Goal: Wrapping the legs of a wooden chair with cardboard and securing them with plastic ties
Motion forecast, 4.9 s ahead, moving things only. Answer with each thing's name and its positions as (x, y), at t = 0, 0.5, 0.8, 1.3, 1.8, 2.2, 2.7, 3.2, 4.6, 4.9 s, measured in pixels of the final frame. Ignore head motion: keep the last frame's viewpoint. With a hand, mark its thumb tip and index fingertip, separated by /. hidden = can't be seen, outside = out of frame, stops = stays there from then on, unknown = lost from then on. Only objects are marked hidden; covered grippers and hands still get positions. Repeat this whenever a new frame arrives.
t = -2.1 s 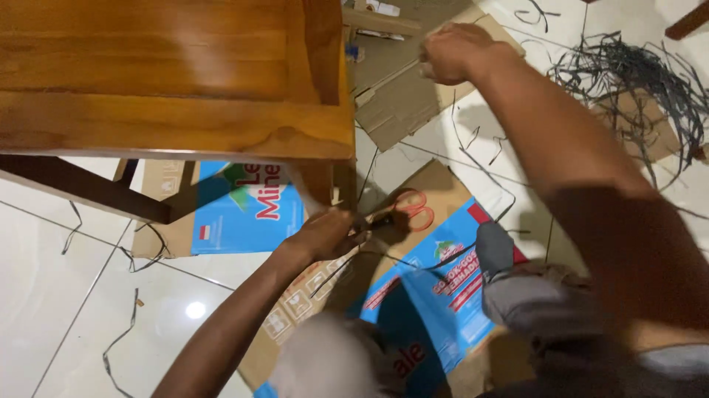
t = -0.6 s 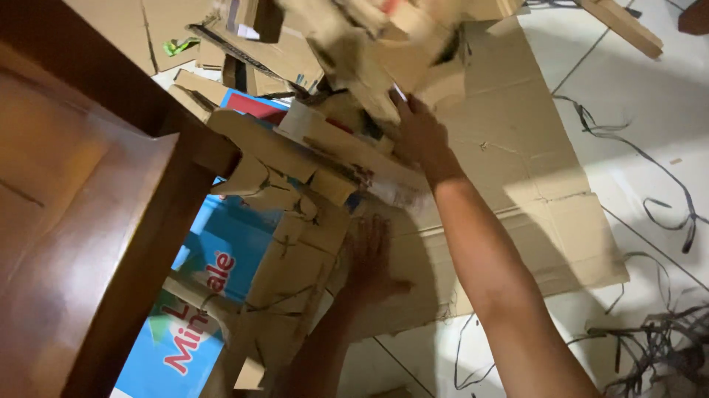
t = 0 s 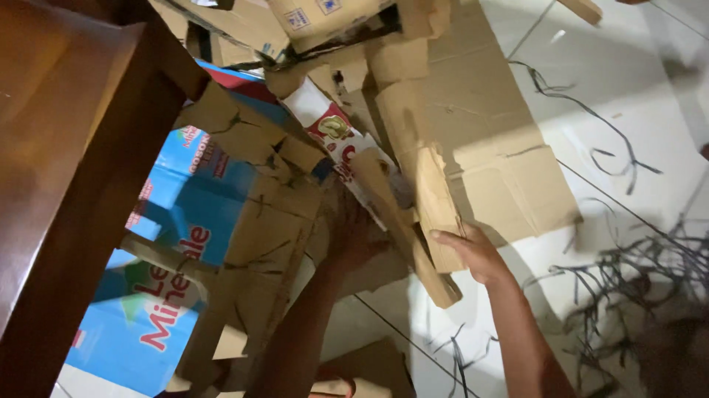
folded brown cardboard piece: (439, 205) (450, 227) (424, 249) (450, 259) (342, 294) outside outside outside outside outside
long rolled brown cardboard piece: hidden (498, 135) (448, 147) (419, 255) (454, 257) stops
white and red printed cardboard strip: (338, 138) (352, 148) (344, 261) stops
narrow brown cardboard strip: (404, 230) (386, 214) (408, 276) stops
left hand: (392, 250)/(372, 199) (382, 231)/(383, 233) (413, 272)/(394, 275) (403, 320)/(398, 276) (300, 394)/(294, 348) outside outside outside outside outside
right hand: (437, 232)/(446, 222) (439, 295)/(429, 259) (421, 319)/(427, 296) (435, 318)/(447, 272) (360, 351)/(348, 320) (316, 390)/(307, 375) outside/(216, 383) outside outside outside

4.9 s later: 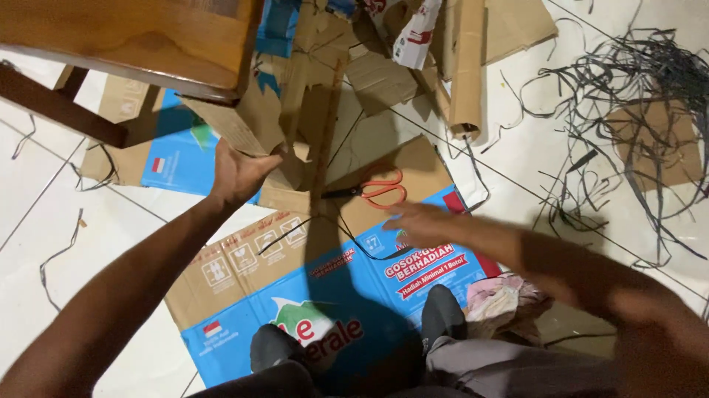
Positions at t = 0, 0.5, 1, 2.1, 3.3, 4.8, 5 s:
folded brown cardboard piece: (248, 125) (260, 125) (255, 127) (257, 133) (257, 133) (459, 120) (420, 121)
thin black plastic tie: (357, 243) (351, 230) (385, 209) (343, 156) (376, 238) (395, 230) (395, 230)
left hand: (299, 157)/(278, 129) (293, 154)/(268, 127) (292, 137)/(267, 127) (294, 150)/(239, 116) (296, 172)/(267, 152) (469, 175)/(458, 172) (436, 180)/(427, 174)
right hand: (399, 238)/(385, 227) (333, 236)/(330, 234) (376, 214)/(377, 213) (338, 161)/(345, 165) (391, 201)/(390, 201) (598, 195)/(591, 194) (594, 203)/(589, 198)

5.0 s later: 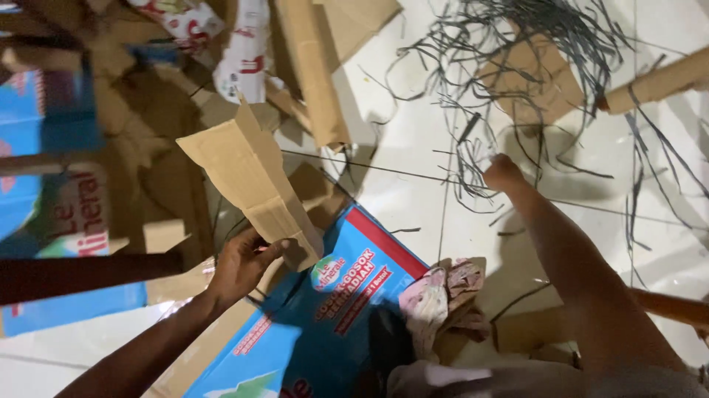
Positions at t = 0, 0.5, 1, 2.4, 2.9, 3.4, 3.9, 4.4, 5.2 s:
folded brown cardboard piece: (253, 182) (175, 240) (90, 311) (28, 293) outside outside outside outside outside
gray-black plastic tie: (474, 166) (378, 174) (229, 260) (184, 335) (202, 304) (238, 267) (178, 244) (76, 316) (100, 313)
left hand: (293, 238)/(288, 231) (224, 286)/(222, 275) (151, 344)/(149, 334) (89, 324)/(74, 311) (65, 269)/outside (67, 270)/(4, 257) (57, 276)/outside (22, 283)/(25, 277) outside
right hand: (490, 170)/(487, 164) (311, 195)/(298, 181) (248, 253)/(250, 240) (76, 314)/(135, 294) (133, 279)/(143, 262) (224, 259)/(231, 246) (167, 239)/(160, 235) outside outside

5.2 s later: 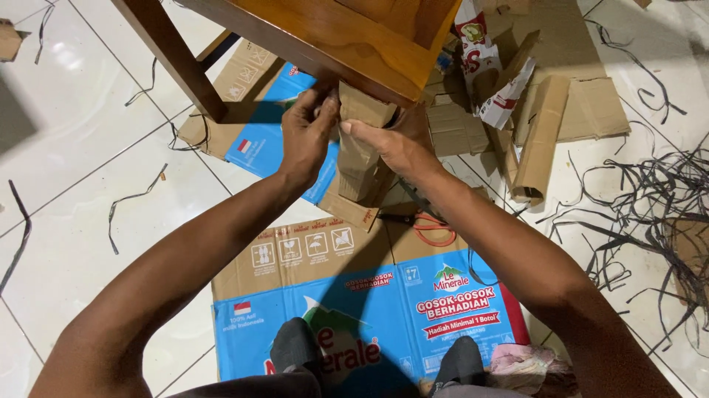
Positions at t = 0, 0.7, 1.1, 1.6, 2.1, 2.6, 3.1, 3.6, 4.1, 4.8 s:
folded brown cardboard piece: (361, 144) (366, 132) (369, 120) stops
gray-black plastic tie: (399, 180) (350, 126) (368, 136) (374, 139) (376, 142) (378, 151) (378, 157) (379, 153) (377, 144) (376, 153)
left hand: (331, 98)/(336, 84) (348, 130)/(347, 138) (372, 145)/(368, 154) (375, 145)/(370, 153) (377, 148)/(370, 155) (381, 153)/(366, 161) (386, 162)/(370, 159) (380, 169)/(368, 142) (374, 154)/(380, 152) (369, 143)/(368, 155)
right hand: (342, 134)/(340, 116) (359, 131)/(362, 116) (381, 137)/(394, 123) (384, 139)/(381, 139) (382, 152)/(376, 142) (382, 141)/(376, 134) (378, 141)/(375, 137) (381, 138)/(376, 133) (387, 145)/(383, 145) (387, 164)/(386, 166)

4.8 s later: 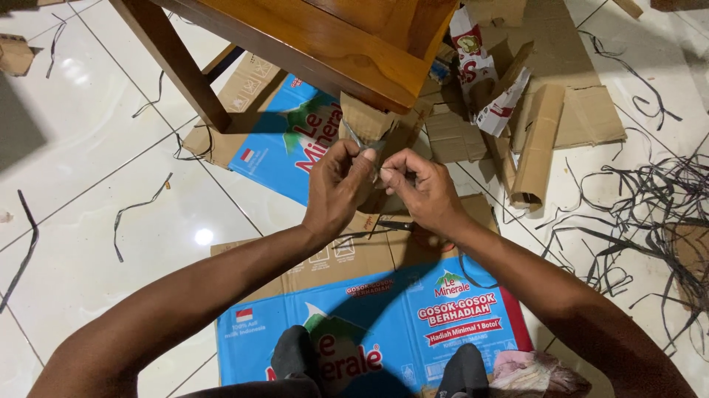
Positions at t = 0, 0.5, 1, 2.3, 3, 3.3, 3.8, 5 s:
gray-black plastic tie: (373, 161) (370, 155) (374, 154) (369, 152) (376, 155) (373, 155) (372, 157) (366, 137)
left hand: (366, 152)/(365, 164) (363, 153)/(363, 166) (367, 155)/(362, 166) (369, 158)/(363, 164) (375, 159)/(367, 164) (372, 161)/(365, 165) (372, 162)/(364, 167) (344, 131)/(348, 145)
right hand: (384, 172)/(383, 174) (381, 152)/(374, 144) (380, 149)/(386, 152) (384, 161)/(373, 154) (386, 163)/(377, 152) (386, 162)/(375, 152) (381, 146)/(386, 136) (407, 133)/(406, 144)

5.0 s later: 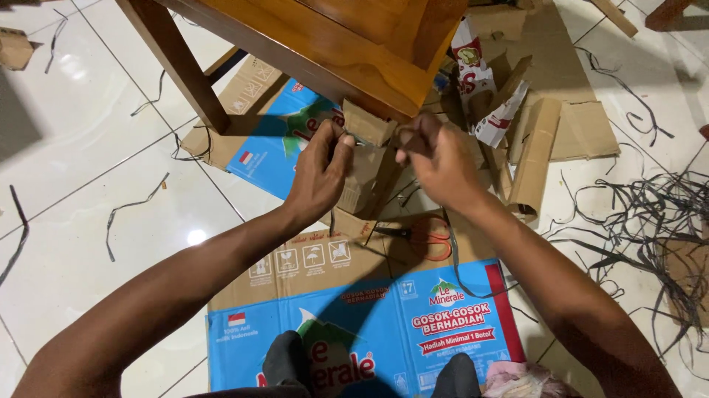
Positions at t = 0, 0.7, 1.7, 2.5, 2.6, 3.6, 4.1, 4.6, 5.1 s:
gray-black plastic tie: (368, 144) (371, 149) (371, 149) (384, 152) (383, 150) (383, 161) (390, 162) (383, 168) (382, 163)
left hand: (347, 137)/(349, 152) (368, 159)/(351, 175) (359, 149)/(340, 170) (379, 150)/(364, 172) (380, 149)/(362, 172) (365, 149)/(364, 139) (377, 149)/(377, 145) (377, 145)/(371, 138) (375, 163)/(377, 142)
right hand: (408, 141)/(407, 152) (399, 162)/(392, 158) (405, 165)/(394, 166) (399, 159)/(384, 144) (395, 155)/(384, 142) (402, 153)/(397, 169) (397, 171)/(395, 151) (386, 173)/(384, 177) (391, 173)/(392, 177)

